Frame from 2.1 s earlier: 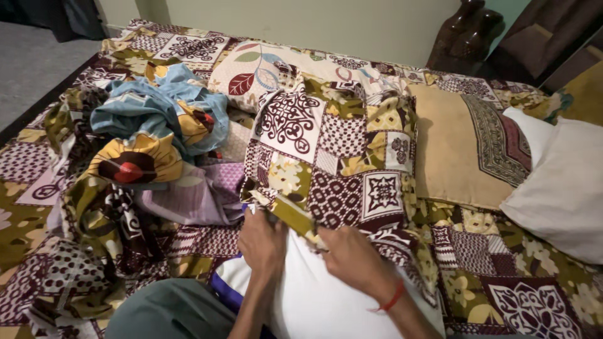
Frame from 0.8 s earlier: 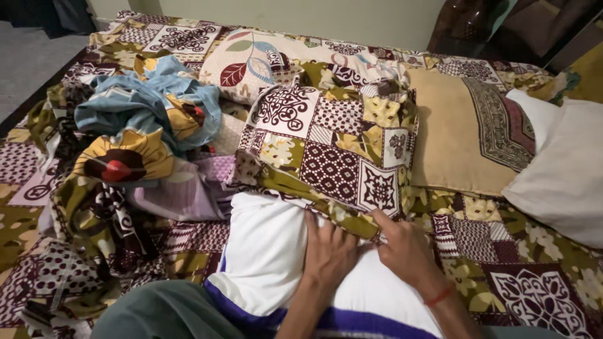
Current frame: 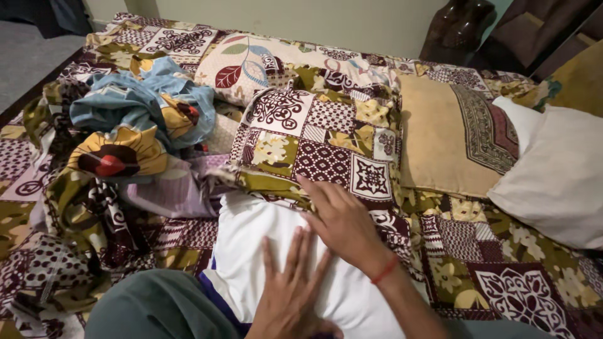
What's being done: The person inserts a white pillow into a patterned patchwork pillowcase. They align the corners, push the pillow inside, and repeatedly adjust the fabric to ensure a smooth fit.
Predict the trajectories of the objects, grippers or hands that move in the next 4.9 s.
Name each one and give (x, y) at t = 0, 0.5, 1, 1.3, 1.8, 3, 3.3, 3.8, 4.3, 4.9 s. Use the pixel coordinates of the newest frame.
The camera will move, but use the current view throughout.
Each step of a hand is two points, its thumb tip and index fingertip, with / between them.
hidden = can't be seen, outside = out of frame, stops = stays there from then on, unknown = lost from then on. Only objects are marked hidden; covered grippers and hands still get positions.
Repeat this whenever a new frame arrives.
white pillow with blue trim: (301, 264) (307, 266) (303, 269) (289, 268) (298, 264) (320, 300) (331, 310) (352, 312) (400, 271) (348, 244)
maroon and olive patchwork pillowcase: (320, 151) (315, 150) (311, 149) (310, 152) (316, 152) (319, 178) (312, 182) (316, 187) (364, 133) (264, 147)
left hand: (338, 332)/(331, 244) (297, 231)/(294, 195) (329, 293)/(307, 206) (362, 281)/(375, 221) (370, 226)/(370, 214) (267, 242)/(270, 212) (280, 263)/(279, 248) (276, 218)/(262, 204) (317, 171)/(305, 157) (285, 282)/(276, 266)
right hand: (308, 215)/(304, 177) (321, 218)/(311, 218) (326, 276)/(330, 214) (373, 282)/(383, 220) (371, 227)/(377, 211) (386, 284)/(372, 261) (388, 292)/(380, 264) (390, 212)/(377, 215) (409, 116)/(395, 85) (303, 219)/(301, 201)

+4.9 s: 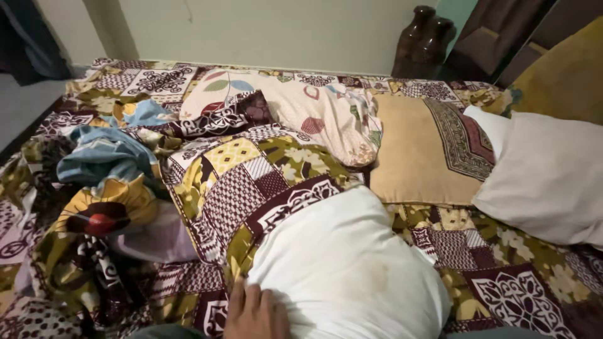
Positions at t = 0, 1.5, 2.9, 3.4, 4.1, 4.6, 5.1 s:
white pillow with blue trim: (344, 268) (333, 273) (349, 265) (346, 268) (332, 274) (331, 282) (338, 280)
maroon and olive patchwork pillowcase: (250, 179) (299, 162) (299, 166) (296, 165) (296, 167) stops
left hand: (284, 316)/(273, 299) (298, 209)/(289, 189) (234, 227)/(229, 237) (240, 229)/(243, 251) (251, 218)/(235, 209) (271, 239)/(271, 232) (300, 227)/(295, 209)
right hand: (296, 248)/(293, 229) (393, 217)/(408, 200) (285, 259)/(294, 208) (279, 232)/(278, 223) (288, 259)/(299, 226) (288, 252)/(297, 226) (332, 258)/(342, 220)

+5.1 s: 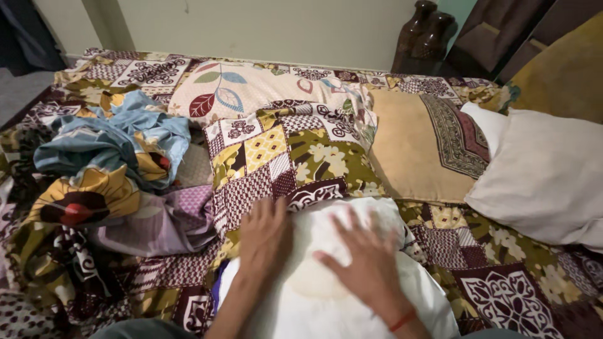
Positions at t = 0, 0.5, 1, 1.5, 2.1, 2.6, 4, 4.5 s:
white pillow with blue trim: (325, 278) (333, 281) (315, 265) (319, 264) (336, 261) (323, 257) (332, 273) (343, 262)
maroon and olive patchwork pillowcase: (287, 165) (289, 165) (291, 166) (293, 165) (295, 163) (294, 158) (301, 164) (293, 161)
left hand: (289, 223)/(284, 204) (348, 208)/(349, 208) (382, 199)/(379, 192) (384, 188)/(381, 190) (385, 176)/(385, 172) (391, 186)/(391, 187) (321, 204)/(322, 192) (241, 215)/(239, 211)
right hand: (320, 256)/(332, 217) (335, 248)/(341, 217) (365, 247)/(383, 219) (359, 248)/(373, 212) (359, 242)/(383, 207) (349, 240)/(368, 206) (330, 255)/(341, 222) (264, 256)/(282, 204)

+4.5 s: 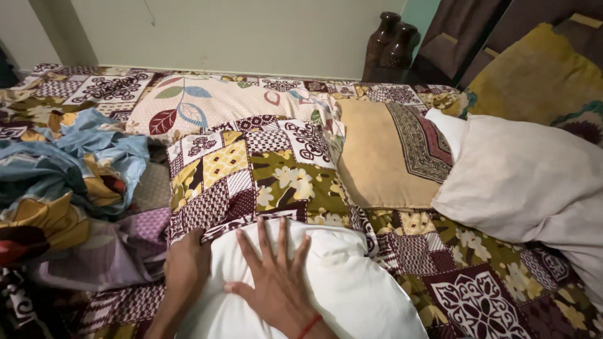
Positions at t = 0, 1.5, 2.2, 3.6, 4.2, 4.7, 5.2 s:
white pillow with blue trim: (311, 282) (290, 308) (289, 310) (313, 310) (294, 321) (293, 312) (284, 322)
maroon and olive patchwork pillowcase: (259, 179) (254, 185) (253, 181) (249, 192) (248, 193) (254, 190) (254, 190)
left hand: (205, 239)/(204, 235) (252, 260)/(245, 250) (246, 225)/(242, 229) (205, 286)/(177, 285) (209, 297)/(172, 291) outside/(320, 332) (374, 316)/(342, 255)
right hand: (224, 284)/(241, 227) (262, 231)/(274, 245) (254, 250)/(272, 244) (186, 300)/(194, 297) (274, 259)/(276, 241) (338, 235)/(337, 220) (355, 215)/(351, 210)

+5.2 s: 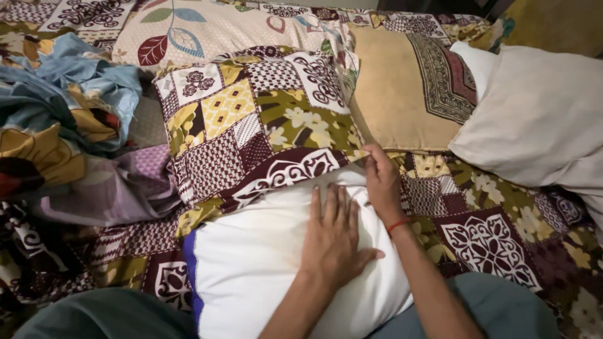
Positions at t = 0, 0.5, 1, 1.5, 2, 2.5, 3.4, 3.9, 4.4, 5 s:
white pillow with blue trim: (292, 259) (295, 261) (302, 261) (299, 263) (306, 257) (308, 263) (317, 270) (315, 267) (310, 267) (314, 259)
maroon and olive patchwork pillowcase: (259, 127) (269, 130) (270, 128) (268, 133) (266, 123) (267, 134) (267, 138) (268, 143) (269, 140) (280, 132)
left hand: (385, 255)/(354, 195) (375, 240)/(345, 190) (354, 174)/(355, 150) (374, 195)/(381, 182) (271, 175)/(274, 156) (247, 226)/(251, 207) (248, 224)/(234, 219) (239, 238)/(232, 239) (235, 230)/(226, 218) (237, 209)/(206, 160)
right hand: (368, 156)/(363, 150) (351, 181)/(355, 183) (368, 185)/(372, 181) (370, 191)/(382, 181) (370, 178)/(375, 164) (356, 172)/(361, 182) (358, 181)/(377, 202) (369, 206)/(375, 201) (363, 210)/(367, 208) (376, 179)/(386, 175)

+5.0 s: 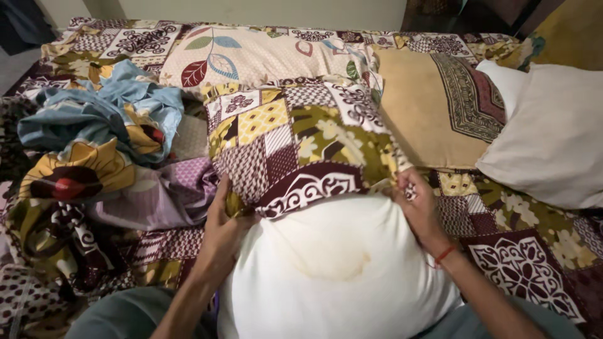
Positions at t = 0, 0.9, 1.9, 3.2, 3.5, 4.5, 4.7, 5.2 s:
white pillow with blue trim: (330, 268) (324, 238) (327, 242) (320, 237) (318, 245) (315, 243) (314, 247) (329, 240)
maroon and olive patchwork pillowcase: (300, 146) (321, 110) (323, 118) (322, 116) (320, 118) (321, 120) (315, 123) (315, 120)
left hand: (258, 218)/(231, 171) (241, 170)/(248, 171) (277, 186)/(266, 189) (343, 210)/(324, 155) (297, 190)/(291, 162) (257, 188)/(255, 184) (268, 205)/(261, 201) (268, 212)/(265, 200)
right hand: (392, 193)/(402, 189) (403, 175)/(402, 172) (396, 181)/(397, 173) (352, 197)/(358, 195) (331, 217)/(329, 197) (311, 222)/(307, 192) (310, 223)/(314, 199) (390, 190)/(392, 169)

